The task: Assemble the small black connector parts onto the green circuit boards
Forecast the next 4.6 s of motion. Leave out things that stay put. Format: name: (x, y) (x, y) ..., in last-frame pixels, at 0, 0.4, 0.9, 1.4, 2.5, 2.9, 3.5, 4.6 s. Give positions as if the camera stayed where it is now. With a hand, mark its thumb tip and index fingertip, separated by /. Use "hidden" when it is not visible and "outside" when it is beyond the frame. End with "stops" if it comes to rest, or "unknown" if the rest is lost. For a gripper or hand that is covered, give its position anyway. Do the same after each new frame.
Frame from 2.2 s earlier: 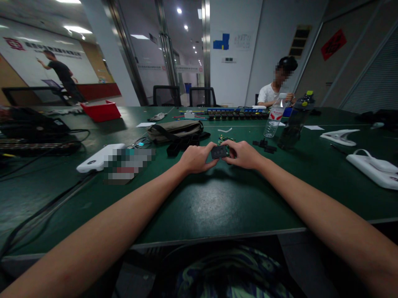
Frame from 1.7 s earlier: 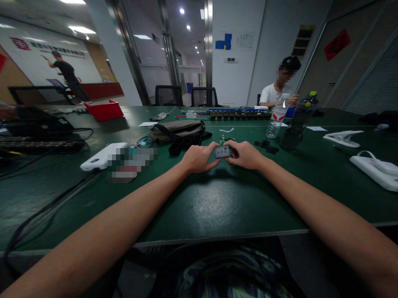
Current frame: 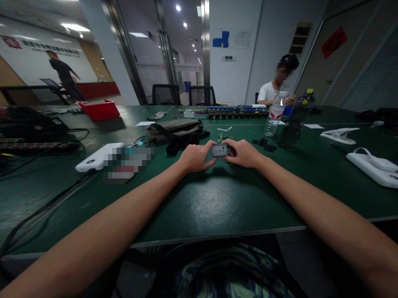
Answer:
small black rectangular plastic case: (220, 151) (219, 151) (220, 151) (219, 151) (215, 153) (212, 155) stops
small green circuit board: hidden hidden hidden hidden (228, 154) (228, 158) (225, 156) (220, 147)
right hand: (224, 158)/(220, 147) (224, 158)/(220, 148) (224, 158)/(220, 148) (224, 157)/(220, 148) (225, 157)/(218, 150) (232, 158)/(228, 154) (231, 155)/(224, 155) (223, 153)/(220, 147)

